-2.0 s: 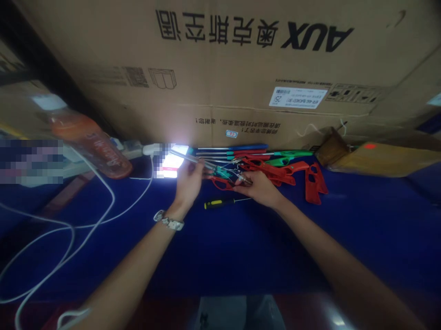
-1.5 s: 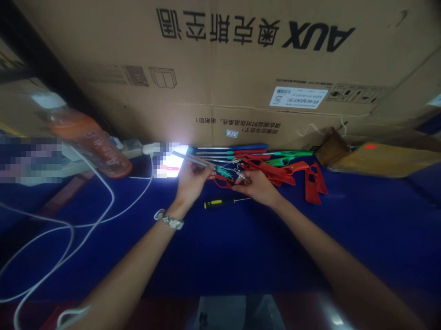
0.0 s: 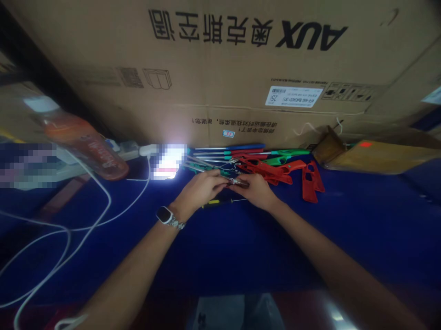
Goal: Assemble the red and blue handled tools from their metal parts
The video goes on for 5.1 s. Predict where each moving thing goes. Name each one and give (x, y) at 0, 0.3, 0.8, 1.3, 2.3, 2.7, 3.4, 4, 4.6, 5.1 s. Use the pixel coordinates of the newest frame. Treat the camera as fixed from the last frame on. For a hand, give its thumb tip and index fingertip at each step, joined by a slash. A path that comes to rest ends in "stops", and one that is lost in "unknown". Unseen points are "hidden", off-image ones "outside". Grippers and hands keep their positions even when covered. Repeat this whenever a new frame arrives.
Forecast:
left hand: (225, 185)/(232, 184) (224, 184)/(228, 184) (220, 186)/(227, 185) (221, 186)/(225, 185) (221, 185)/(228, 186) (220, 186)/(226, 189) (220, 188)/(225, 192) (222, 188)/(226, 191) (217, 195)/(228, 193) (218, 196)/(230, 192)
right hand: (231, 187)/(234, 188) (235, 187)/(235, 189) (233, 185)/(236, 190) (232, 183)/(238, 189) (231, 184)/(235, 189) (232, 185)/(237, 190) (231, 185)/(235, 189) (232, 186)/(234, 190) (235, 184)/(236, 180) (239, 185)/(239, 185)

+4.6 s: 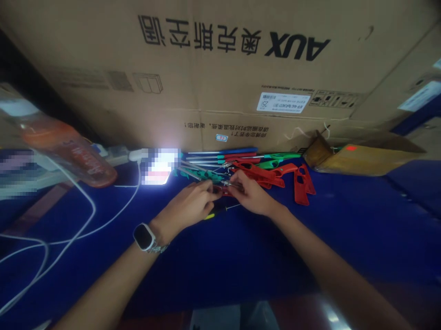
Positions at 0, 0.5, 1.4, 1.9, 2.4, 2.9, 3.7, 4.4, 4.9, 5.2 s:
left hand: (210, 200)/(222, 198) (211, 202)/(224, 197) (213, 201)/(225, 196) (215, 202)/(224, 198) (215, 202)/(225, 197) (221, 201)/(230, 192) (202, 187)/(215, 181) (210, 179)/(213, 179) (214, 188)/(216, 184) (214, 186)/(216, 187)
right hand: (229, 189)/(230, 185) (233, 190)/(232, 190) (233, 194)/(227, 191) (234, 197)/(229, 189) (235, 190)/(235, 194) (237, 192)/(235, 194) (223, 180)/(218, 177) (210, 186)/(214, 183) (226, 182)/(227, 182) (225, 183)/(226, 183)

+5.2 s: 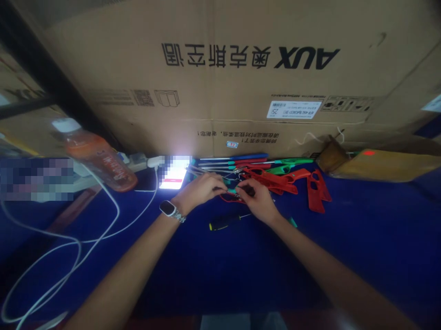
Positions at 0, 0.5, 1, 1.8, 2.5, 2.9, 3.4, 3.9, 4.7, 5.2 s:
left hand: (225, 192)/(227, 193) (219, 192)/(226, 194) (214, 195)/(222, 194) (218, 196)/(219, 197) (222, 199)/(222, 196) (223, 198)/(222, 198) (223, 197)/(225, 198) (222, 199)/(221, 198) (219, 198)/(217, 201) (217, 196)/(218, 197)

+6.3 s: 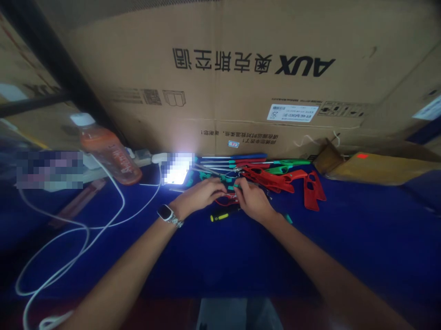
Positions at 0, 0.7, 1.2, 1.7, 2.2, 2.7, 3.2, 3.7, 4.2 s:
red handle shell with metal mechanism: (229, 198) (229, 194) (224, 194) (221, 194) (223, 193) (224, 193) (225, 190) (226, 188) (227, 187)
green plastic trigger piece: (232, 188) (232, 184) (223, 196) (224, 194) (225, 193) (222, 195) (230, 192) (234, 195) hidden
left hand: (225, 194)/(227, 195) (227, 191)/(230, 193) (225, 189)/(227, 194) (224, 189)/(227, 193) (225, 189)/(226, 195) (224, 189)/(227, 194) (220, 187)/(223, 192) stops
right hand: (235, 188)/(234, 187) (237, 183)/(235, 182) (227, 193)/(222, 191) (226, 196)/(222, 194) (231, 194)/(225, 191) (229, 195)/(224, 192) (236, 188)/(235, 191) (234, 198)/(233, 193) unknown

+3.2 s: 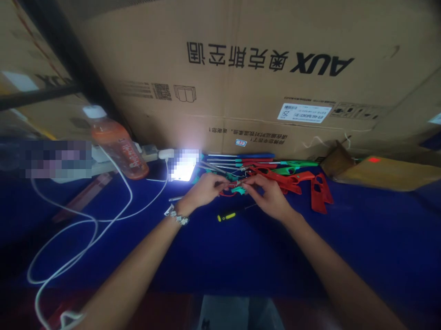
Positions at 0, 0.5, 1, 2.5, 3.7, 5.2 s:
red handle shell with metal mechanism: (232, 188) (233, 187) (234, 185) (237, 172) (232, 188) (232, 193)
green plastic trigger piece: (238, 191) (240, 193) hidden (228, 187) hidden (239, 187)
left hand: (228, 185)/(230, 191) (225, 184)/(228, 188) (225, 184)/(227, 190) (228, 180)/(234, 178) (228, 185)/(234, 187) (224, 186)/(229, 186)
right hand: (244, 186)/(243, 190) (241, 196)/(240, 191) unknown

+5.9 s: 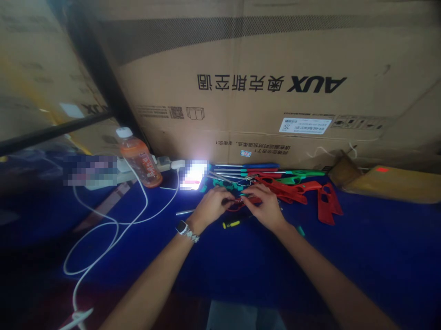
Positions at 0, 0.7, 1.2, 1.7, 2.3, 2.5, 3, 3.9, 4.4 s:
red handle shell with metal mechanism: (236, 203) (235, 199) (234, 201) (235, 199) (237, 193) (234, 198) (233, 200) (242, 199) (244, 193)
green plastic trigger piece: (243, 196) (242, 196) (241, 198) (241, 199) (236, 200) (233, 203) (231, 203) (235, 203) (241, 192)
left hand: (232, 203)/(236, 203) (230, 198)/(232, 198) (231, 200)/(231, 201) (233, 197)/(232, 200) (234, 194)/(238, 196) (235, 196)/(240, 200) (234, 198)/(239, 200) (241, 198)/(244, 199) (231, 174)/(223, 189)
right hand: (244, 196)/(241, 194) (245, 198)/(245, 198) (242, 200)/(242, 200) (242, 199)/(242, 199) (240, 201)/(236, 202) (236, 202)/(234, 205) (235, 203)/(232, 204) (239, 204)/(241, 197) (243, 196)/(247, 196)

